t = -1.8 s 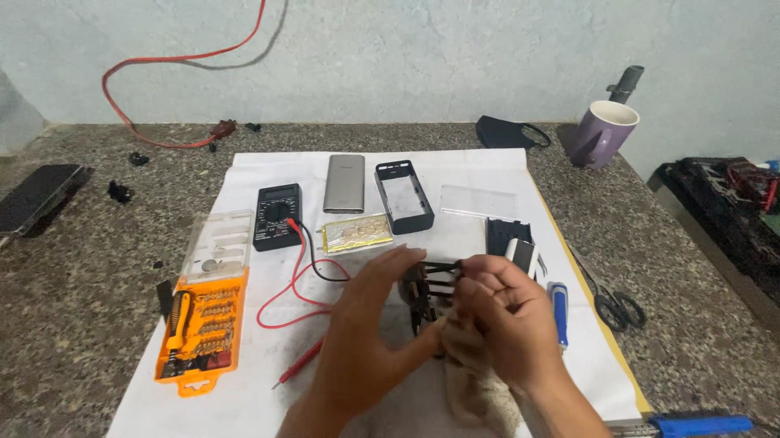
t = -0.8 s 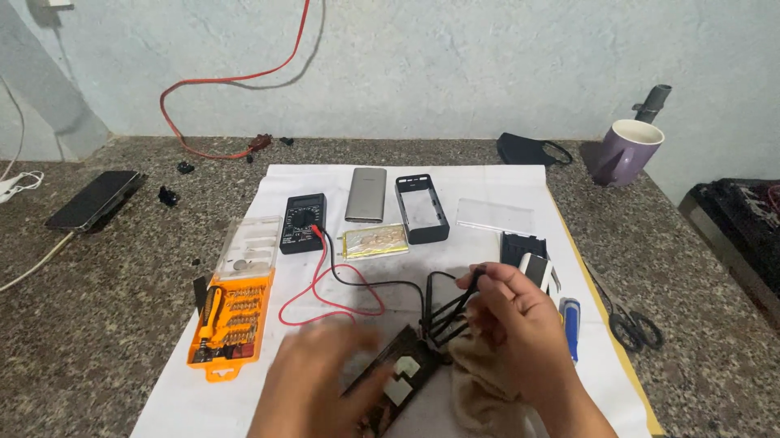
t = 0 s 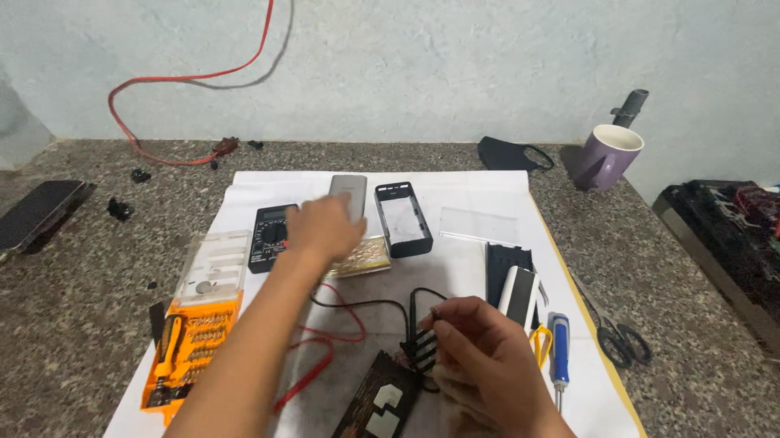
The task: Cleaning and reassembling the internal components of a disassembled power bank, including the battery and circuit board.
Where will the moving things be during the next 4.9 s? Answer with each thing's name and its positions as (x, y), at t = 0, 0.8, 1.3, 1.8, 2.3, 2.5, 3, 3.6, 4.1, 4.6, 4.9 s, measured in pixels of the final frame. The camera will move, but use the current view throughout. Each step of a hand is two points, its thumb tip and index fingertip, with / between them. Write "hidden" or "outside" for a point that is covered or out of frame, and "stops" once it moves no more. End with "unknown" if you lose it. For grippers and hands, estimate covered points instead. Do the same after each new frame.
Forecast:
black circuit board with attached cables: (380, 402) (372, 428) (379, 408) (377, 344) (384, 296) (385, 282) (379, 286) (313, 338) (390, 378) (420, 377) (412, 387)
left hand: (359, 221)/(342, 206) (255, 288)/(261, 264) outside/(390, 349) (361, 327)/(371, 301) (359, 314)/(384, 283) (347, 299)/(385, 280) (338, 283)/(363, 307) (318, 295)/(338, 290) (413, 366)/(428, 398) (416, 333)/(436, 346) (425, 347)/(422, 346)
right hand: (441, 328)/(435, 320) (466, 314)/(473, 310) (483, 316)/(493, 311) (517, 296)/(524, 281) (481, 313)/(484, 292) (474, 324)/(478, 302) (502, 308)/(505, 286) (474, 324)/(441, 335) (445, 336)/(429, 305) (456, 335)/(455, 323) (449, 342)/(447, 316)

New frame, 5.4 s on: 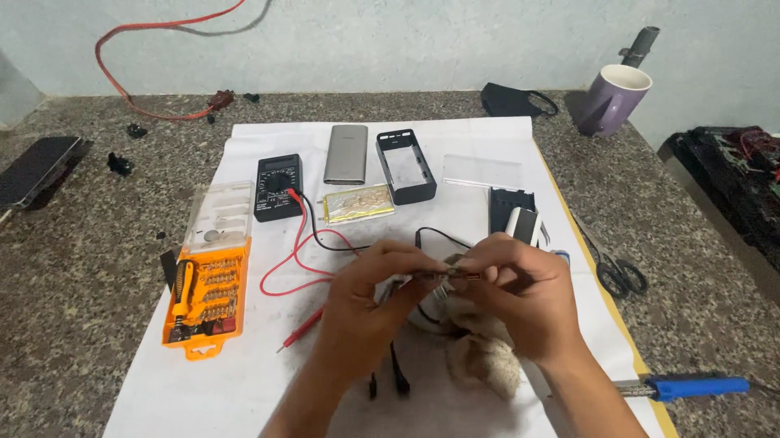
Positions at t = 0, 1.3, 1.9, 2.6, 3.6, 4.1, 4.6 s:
black circuit board with attached cables: (427, 280) (432, 281) (341, 251) (347, 240) (348, 240) (352, 245) (394, 370)
left hand: (433, 281)/(442, 268) (428, 299)/(456, 283) (316, 218)/(314, 208) (315, 216)/(306, 208) (317, 216)/(315, 212) (325, 228)/(315, 225) (431, 301)/(417, 296)
right hand: (457, 286)/(465, 270) (465, 303)/(478, 296) (416, 309)/(379, 310) (418, 301)/(411, 275) (433, 308)/(420, 291) (525, 235)/(517, 227) (507, 232)/(504, 214)

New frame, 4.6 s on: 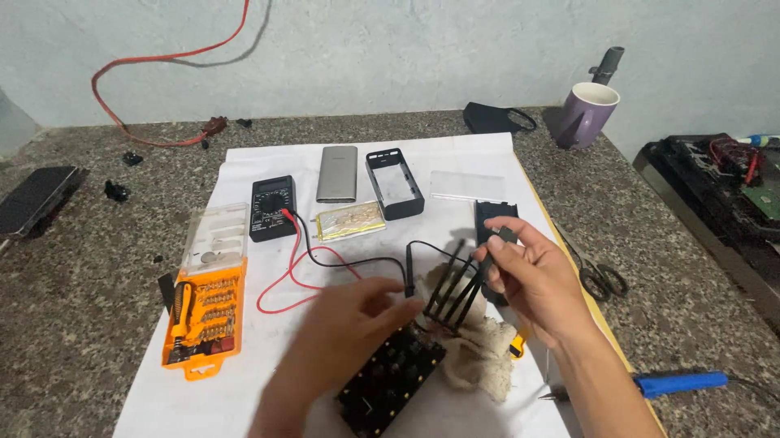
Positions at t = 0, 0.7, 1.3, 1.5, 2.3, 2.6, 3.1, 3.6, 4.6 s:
black circuit board with attached cables: (390, 381) (376, 366) (360, 360) (385, 371) (393, 388) (375, 381) (362, 367) (377, 381) (399, 341)
beige cleaning cloth: (477, 343) (477, 343) (461, 309) (458, 297) (468, 300) (465, 293) (434, 327) (444, 330) (446, 319)
white and black cleaning brush: (492, 255) (492, 255) (492, 255) (492, 255) (492, 255) (492, 255) (492, 255) (492, 255) (521, 211)
left hand: (422, 311)/(410, 308) (410, 277)/(405, 271) (384, 255)/(390, 252) (413, 266)/(417, 267) (460, 305)/(460, 299) (430, 273)/(432, 283) (395, 257)/(402, 260) (428, 286)/(429, 278) (404, 301)/(387, 252)
right hand: (491, 244)/(488, 226) (473, 280)/(465, 267) (493, 248)/(495, 256) (495, 237)/(485, 239) (486, 233)/(484, 223) (509, 227)/(506, 212) (436, 275)/(425, 281) (439, 273)/(431, 263) (516, 233)/(527, 218)

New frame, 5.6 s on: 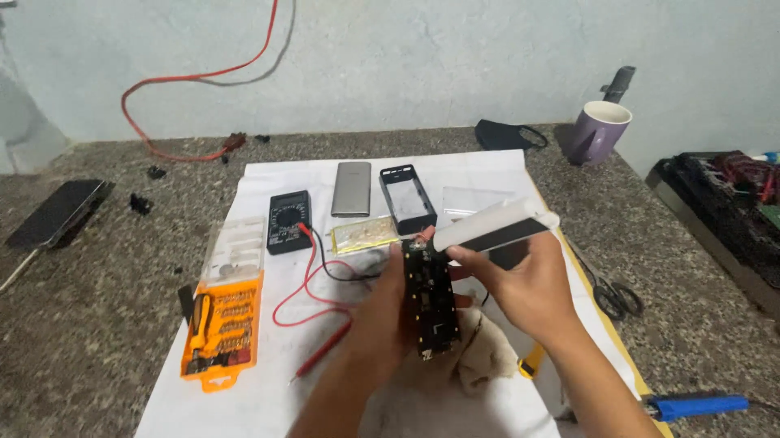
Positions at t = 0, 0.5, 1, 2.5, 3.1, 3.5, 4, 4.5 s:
black circuit board with attached cables: (430, 296) (439, 293) (418, 286) (409, 267) (386, 257) (362, 254) (366, 255) (383, 266)
white and black cleaning brush: (497, 231) (501, 257) (487, 261) (472, 260) (460, 282) (440, 319) (453, 282) (450, 281)
left hand: (393, 245)/(432, 227) (423, 247)/(458, 258) (405, 237)/(432, 220) (373, 237)/(408, 214) (347, 229)/(375, 199) (316, 229)/(349, 201) (322, 231)/(353, 202) (372, 253)/(377, 211)
right hand: (453, 248)/(460, 241) (461, 259)/(493, 247) (453, 263)/(480, 243) (433, 275)/(467, 265) (427, 297)/(445, 274) (419, 317)/(433, 298) (419, 295)/(443, 277) (420, 299)/(436, 271)

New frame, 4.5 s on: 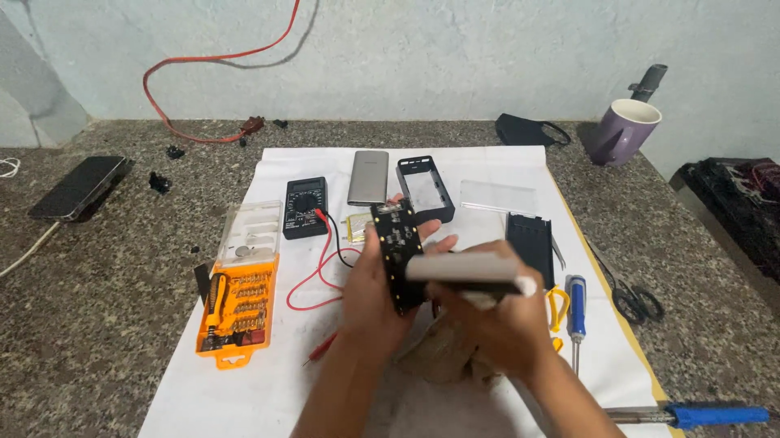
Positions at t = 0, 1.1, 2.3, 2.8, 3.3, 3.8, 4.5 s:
black circuit board with attached cables: (401, 255) (428, 285) (416, 268) (397, 251) (426, 256) (436, 288) (410, 254)
white and black cleaning brush: (469, 274) (499, 282) (508, 270) (494, 299) (508, 279) (514, 268) (460, 311)
left hand: (391, 241)/(397, 199) (428, 239)/(462, 254) (400, 227)/(443, 216) (369, 215)/(421, 209) (422, 257)/(428, 216) (423, 257)/(446, 252) (365, 221)/(434, 217)
right hand: (437, 290)/(455, 264) (473, 286)/(482, 259) (460, 282)/(489, 263) (457, 315)/(477, 289) (471, 286)/(503, 265) (473, 274)/(506, 255) (423, 324)/(441, 300)

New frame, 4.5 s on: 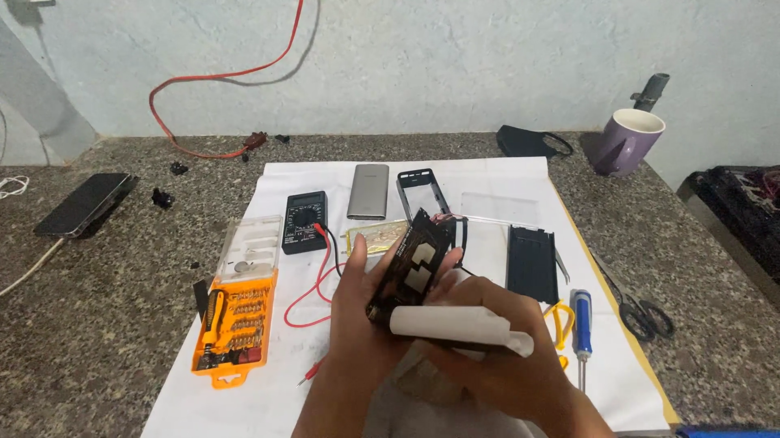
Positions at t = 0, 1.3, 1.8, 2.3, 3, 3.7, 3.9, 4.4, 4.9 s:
black circuit board with attached cables: (408, 270) (418, 260) (429, 271) (389, 257) (401, 262) (413, 266) (423, 269) (407, 264) (402, 260)
white and black cleaning brush: (458, 330) (472, 322) (453, 340) (463, 322) stops
left hand: (361, 238)/(433, 232) (416, 267)/(433, 218) (368, 236)/(429, 219) (329, 233)/(399, 205) (338, 237)/(400, 206) (377, 247)/(417, 212) (363, 241)/(425, 213) (348, 236)/(409, 207) (344, 236)/(406, 205)
right hand: (421, 344)/(439, 319) (433, 329)/(458, 304) (418, 340)/(434, 314) (427, 327)/(447, 300) (419, 334)/(431, 296) (429, 329)/(443, 293) (426, 329)/(441, 294) stops

